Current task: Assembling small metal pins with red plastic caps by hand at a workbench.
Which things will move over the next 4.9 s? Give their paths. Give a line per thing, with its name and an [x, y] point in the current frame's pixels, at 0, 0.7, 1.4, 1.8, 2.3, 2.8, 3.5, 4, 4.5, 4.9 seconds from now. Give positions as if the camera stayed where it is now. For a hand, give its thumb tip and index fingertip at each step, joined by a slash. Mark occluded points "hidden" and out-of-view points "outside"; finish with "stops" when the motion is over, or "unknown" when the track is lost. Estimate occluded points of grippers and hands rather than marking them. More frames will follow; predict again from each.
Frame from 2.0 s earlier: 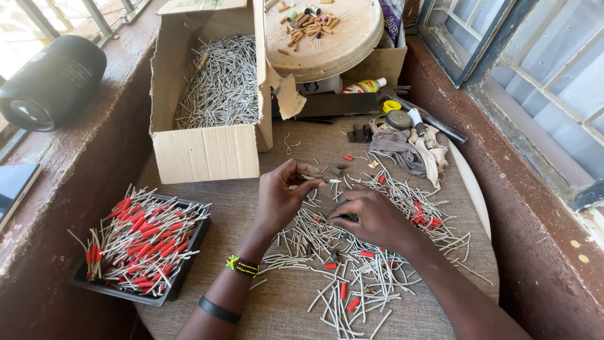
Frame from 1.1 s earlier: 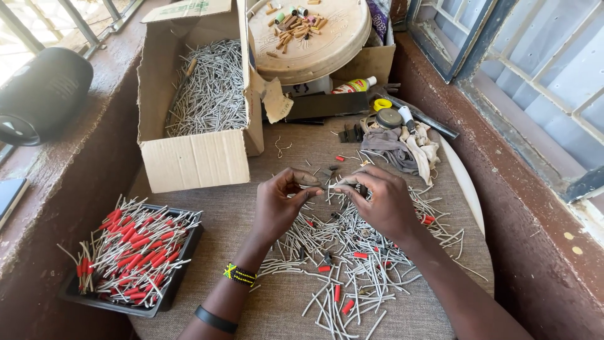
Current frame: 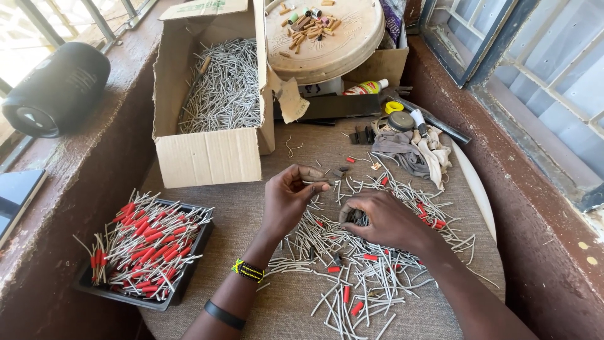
bundle of grey pins in a black sleeve: [320, 183] [335, 184] [339, 186] [337, 181] [333, 179] [329, 176] [327, 185] [334, 187] stops
right hand: [346, 228]/[344, 218] [354, 187]/[361, 178] [352, 184]/[357, 181] [350, 185]/[352, 176] [355, 186]/[357, 181] [355, 226]/[353, 217] [361, 190]/[356, 187] [365, 185]/[360, 186] [356, 188]/[361, 184] [350, 190]/[356, 184]

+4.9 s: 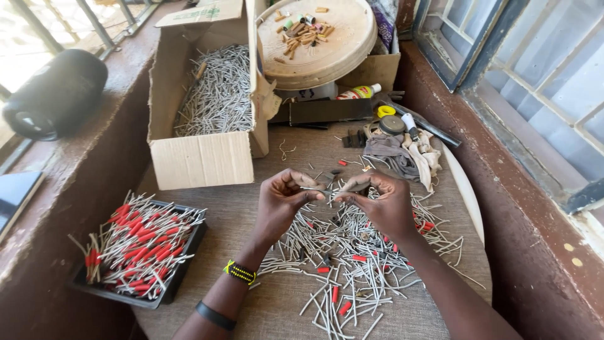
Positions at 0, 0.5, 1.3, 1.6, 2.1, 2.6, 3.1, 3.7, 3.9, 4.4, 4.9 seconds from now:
bundle of grey pins in a black sleeve: [324, 191] [241, 218] [87, 268] [85, 270] hidden hidden hidden hidden hidden hidden hidden
bundle of grey pins in a black sleeve: hidden hidden hidden hidden hidden hidden hidden [331, 197] [333, 195] [317, 183] [323, 185]
left hand: [326, 197]/[316, 184] [129, 227]/[128, 217] [66, 275]/[49, 254] [67, 274]/[52, 256] [277, 227]/[297, 224] [332, 224]/[335, 224] [327, 211]/[334, 205] [332, 203]/[332, 178] [332, 199]/[329, 177] [318, 187]/[308, 170] [322, 187]/[309, 170]
right hand: [338, 192]/[344, 186] [341, 187]/[343, 183] [334, 201]/[336, 197] [336, 198]/[336, 196] [339, 207]/[336, 195] [360, 202]/[359, 195] [353, 208]/[353, 204] [346, 199]/[342, 196] [340, 199]/[337, 189] [347, 215]/[347, 209] [359, 182]/[353, 172]

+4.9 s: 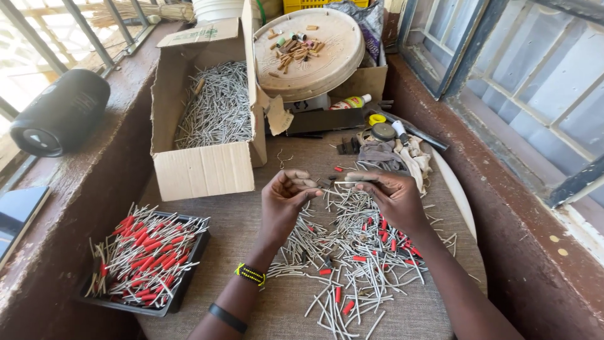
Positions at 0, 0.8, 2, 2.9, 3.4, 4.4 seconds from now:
right hand: [357, 185]/[350, 177] [343, 194]/[332, 184] [364, 184]/[358, 180] [354, 189]/[338, 185] [354, 192]/[339, 189] [349, 190]/[347, 182]

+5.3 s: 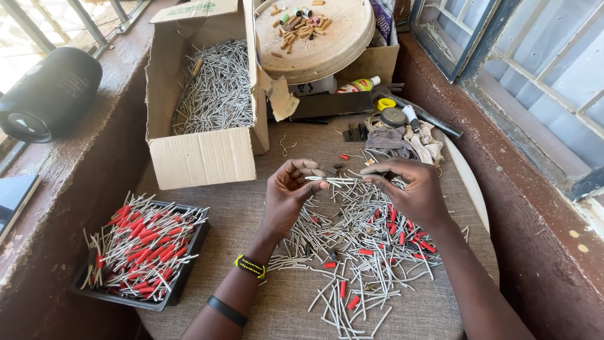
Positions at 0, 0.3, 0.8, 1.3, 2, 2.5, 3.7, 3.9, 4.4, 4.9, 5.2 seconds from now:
bundle of grey pins in a black sleeve: [327, 179] [330, 182] [333, 182] [331, 184] [332, 183] [332, 185] [329, 184] [330, 185] [333, 186] stops
left hand: [328, 184]/[318, 165] [332, 188]/[322, 170] [334, 187]/[321, 171] [335, 189]/[324, 174] [335, 189]/[327, 175] [338, 190]/[328, 177] [334, 190]/[324, 174] [336, 192]/[325, 176] [339, 192]/[328, 179] [341, 191]/[331, 179] [341, 193]/[333, 181]
right hand: [370, 180]/[364, 174] [360, 184]/[354, 180] [357, 183]/[354, 179] [355, 186]/[349, 186] [358, 187]/[350, 183] [354, 189]/[345, 185] [362, 181]/[355, 174] [362, 182]/[356, 178] [364, 184]/[358, 182] stops

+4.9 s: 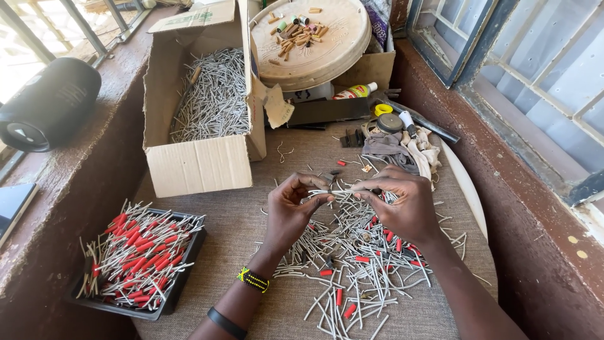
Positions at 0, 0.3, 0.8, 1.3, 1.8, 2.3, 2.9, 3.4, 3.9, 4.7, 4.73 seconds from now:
bundle of grey pins in a black sleeve: [330, 193] [331, 195] [330, 191] [326, 186] [101, 229] [96, 258] hidden hidden hidden hidden hidden
left hand: [335, 198]/[325, 185] [336, 199]/[327, 187] [334, 196]/[324, 185] [328, 191]/[321, 180] [111, 228]/[98, 224] [98, 255]/[90, 263] [279, 221]/[278, 220] [310, 201]/[302, 198] [308, 183]/[313, 173] [304, 169]/[302, 170] [304, 168]/[302, 168]
right hand: [362, 192]/[357, 190] [359, 192]/[352, 189] [360, 193]/[348, 186] [354, 190]/[344, 178] [357, 190]/[354, 185] [354, 195]/[354, 181] [371, 188]/[374, 191] [375, 182]/[377, 200] [334, 191]/[330, 174] [329, 164]/[328, 158] [328, 164]/[327, 158]

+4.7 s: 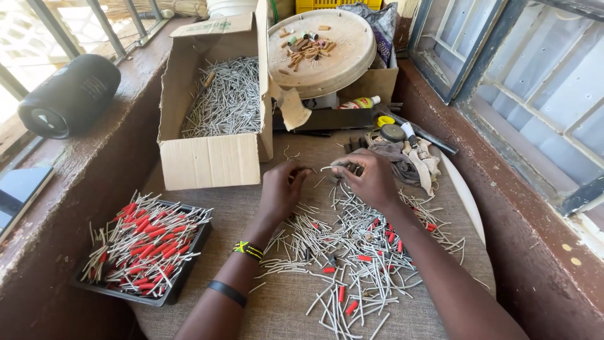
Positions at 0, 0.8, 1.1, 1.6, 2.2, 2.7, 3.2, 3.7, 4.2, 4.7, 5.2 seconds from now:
right hand: [334, 169]/[334, 164] [325, 179]/[322, 165] [326, 189]/[321, 190] [335, 170]/[333, 163] [331, 175]/[323, 166] [327, 175]/[328, 155] [342, 197]/[339, 195] [330, 197]/[330, 190] [340, 161]/[340, 156] [327, 167]/[332, 163] [331, 201]/[333, 197]

